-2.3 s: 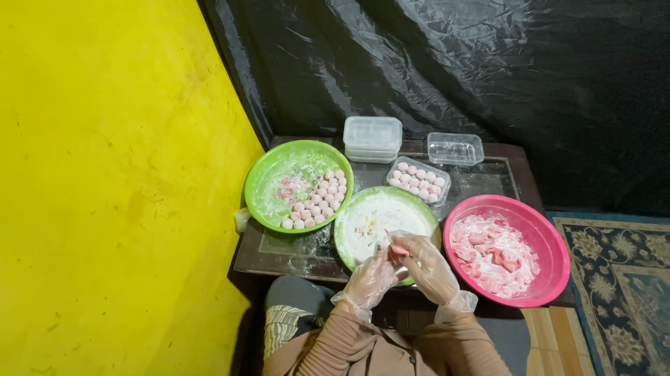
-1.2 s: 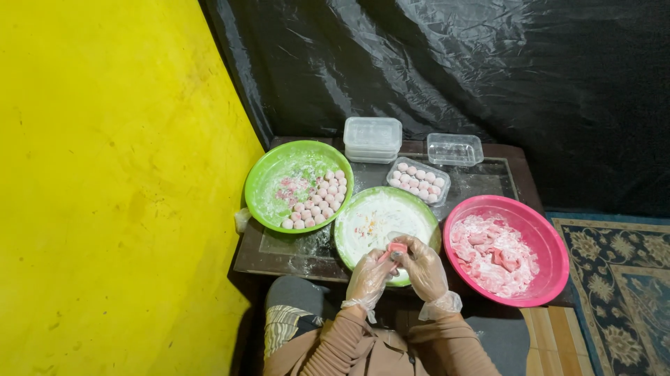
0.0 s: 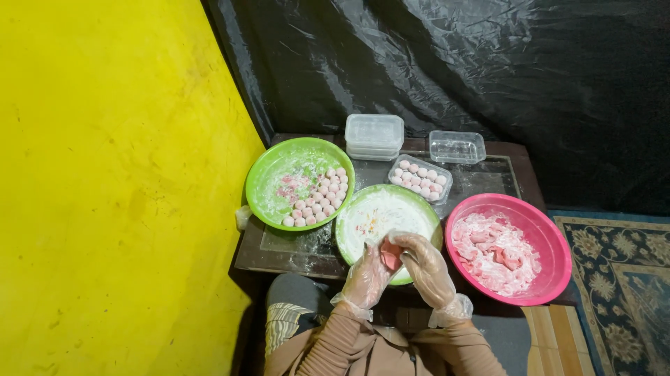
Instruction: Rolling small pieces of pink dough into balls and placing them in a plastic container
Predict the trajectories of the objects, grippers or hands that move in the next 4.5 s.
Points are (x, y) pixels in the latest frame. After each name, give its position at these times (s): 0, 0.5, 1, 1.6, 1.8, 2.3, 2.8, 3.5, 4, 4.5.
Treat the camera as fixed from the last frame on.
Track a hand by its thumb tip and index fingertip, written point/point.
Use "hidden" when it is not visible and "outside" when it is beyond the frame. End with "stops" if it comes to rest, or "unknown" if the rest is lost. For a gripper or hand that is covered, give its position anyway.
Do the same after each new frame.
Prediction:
small piece of pink dough: (390, 255) (393, 251) (395, 254) (397, 251) (398, 249) (409, 260) (396, 254) (396, 252) (404, 257) (392, 261)
left hand: (368, 241)/(399, 231) (405, 256)/(398, 242) (386, 258)/(393, 250) (394, 255)/(398, 265) (389, 266)/(395, 256) (410, 276)/(418, 280) (380, 244)/(411, 247) (397, 261)/(393, 276) (405, 275)/(412, 276) (367, 243)/(409, 249)
right hand: (404, 256)/(394, 239) (395, 249)/(397, 240) (388, 267)/(385, 239) (395, 256)/(388, 244) (395, 261)/(390, 234) (416, 231)/(406, 239) (402, 255)/(392, 234) (390, 258)/(389, 238) (406, 231)/(402, 245) (396, 257)/(386, 236)

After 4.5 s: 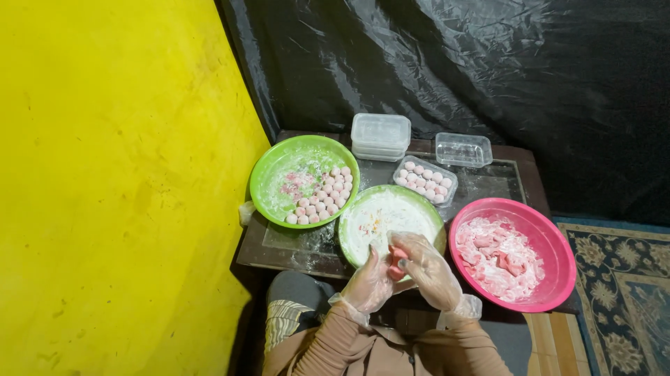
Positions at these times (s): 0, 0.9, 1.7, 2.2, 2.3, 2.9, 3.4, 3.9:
small piece of pink dough: (398, 262) (398, 252) (408, 260) (400, 255) (395, 254) (403, 248) (412, 253) (399, 246)
left hand: (373, 243)/(414, 251) (399, 260)/(403, 262) (406, 271)/(407, 287) (404, 281)/(419, 260) (382, 246)/(409, 243) (403, 251)/(402, 252) (410, 270)/(418, 261) (381, 241)/(408, 232)
right hand: (402, 258)/(392, 237) (393, 263)/(394, 237) (415, 238)/(407, 244) (407, 246)/(395, 235) (398, 255)/(384, 244) (402, 257)/(398, 234) (419, 232)/(411, 234) (407, 243)/(400, 230)

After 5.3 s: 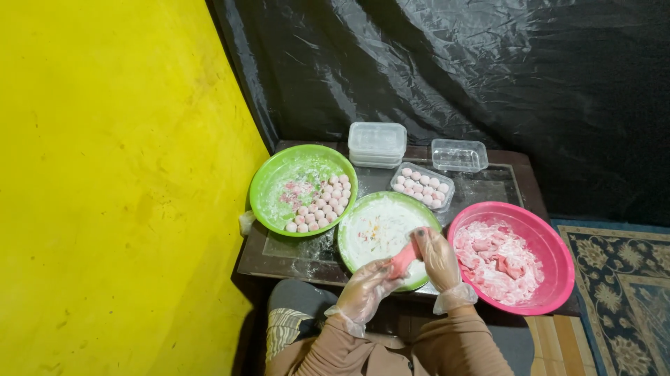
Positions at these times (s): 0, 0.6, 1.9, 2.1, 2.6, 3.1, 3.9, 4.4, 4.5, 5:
small piece of pink dough: (404, 258) (388, 249) (394, 255) (389, 252) (396, 256) (407, 261) (389, 252) (396, 261) stops
left hand: (390, 268)/(396, 261) (390, 256)/(385, 253) (371, 257)/(394, 248) (380, 253)/(398, 237) (391, 257)/(393, 252) (398, 274)/(398, 264) (376, 252)/(391, 239) (375, 254)/(392, 245) (374, 256)/(395, 247) (368, 253)/(397, 247)
right hand: (419, 232)/(408, 241) (406, 265)/(409, 228) (409, 244)/(401, 232) (401, 263)/(395, 240) (392, 261)/(390, 243) (417, 235)/(409, 247) (401, 260)/(400, 228) (400, 257)/(400, 252) (398, 249)/(402, 250) (398, 255)/(396, 254)

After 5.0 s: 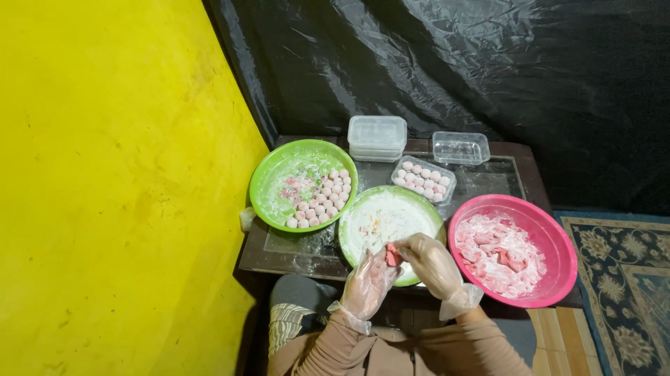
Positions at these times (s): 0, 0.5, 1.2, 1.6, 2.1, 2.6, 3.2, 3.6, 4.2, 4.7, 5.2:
small piece of pink dough: (393, 255) (388, 249) (387, 254) (376, 260) (381, 264) (379, 261) (370, 264) (382, 258) (377, 265) (382, 267) hidden
left hand: (368, 249)/(398, 242) (367, 247)/(389, 243) (371, 248)/(385, 234) (352, 243)/(378, 230) (361, 238)/(395, 230) (350, 241)/(379, 229) (351, 245)/(365, 233) (365, 238)/(381, 257) (364, 237)/(383, 229) (379, 241)/(392, 239) (373, 230)/(395, 225)
right hand: (398, 250)/(397, 249) (390, 253)/(395, 249) (388, 260)/(394, 245) (378, 272)/(381, 265) (380, 268)/(385, 262) (373, 269)/(379, 250) (376, 272)/(373, 257) (385, 256)/(380, 249) (376, 264)/(381, 269) (393, 241)/(385, 239) (367, 234)/(377, 201)

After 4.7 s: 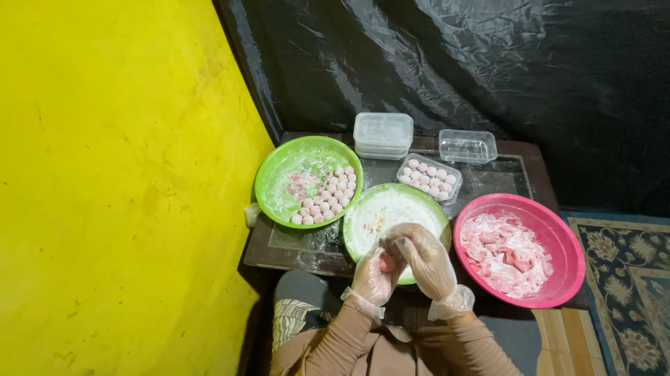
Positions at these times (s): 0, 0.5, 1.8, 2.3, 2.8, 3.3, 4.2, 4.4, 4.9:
left hand: (384, 238)/(397, 236) (378, 226)/(400, 222) (352, 245)/(385, 211) (354, 230)/(391, 198) (336, 230)/(382, 216) (358, 233)/(380, 200) (354, 248)/(358, 213) (348, 233)/(397, 212) (342, 252)/(367, 217)
right hand: (398, 238)/(391, 236) (372, 230)/(382, 197) (371, 259)/(382, 224) (376, 229)/(388, 197) (374, 263)/(382, 227) (370, 235)/(379, 202) (364, 250)/(373, 214) (375, 233)/(386, 201) (359, 262)/(366, 226)

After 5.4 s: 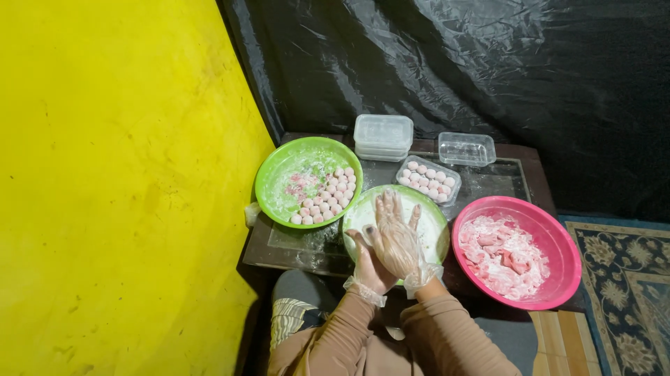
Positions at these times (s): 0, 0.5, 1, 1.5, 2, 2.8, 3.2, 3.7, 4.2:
small piece of pink dough: hidden hidden hidden hidden (380, 256) (375, 258) (405, 235) (393, 252) (391, 267)
left hand: (345, 235)/(371, 202) (334, 248)/(359, 213) (345, 241)/(353, 206) (348, 260)/(354, 224) (339, 232)/(395, 216) (346, 227)/(384, 229) (347, 236)/(362, 228) (368, 245)/(363, 236) (364, 251)/(360, 244)
right hand: (365, 228)/(377, 198) (353, 261)/(356, 227) (358, 232)/(368, 202) (352, 255)/(362, 225) (394, 213)/(380, 200) (369, 269)/(365, 249) (399, 238)/(401, 232) (398, 252)/(395, 241) (400, 270)/(413, 244)

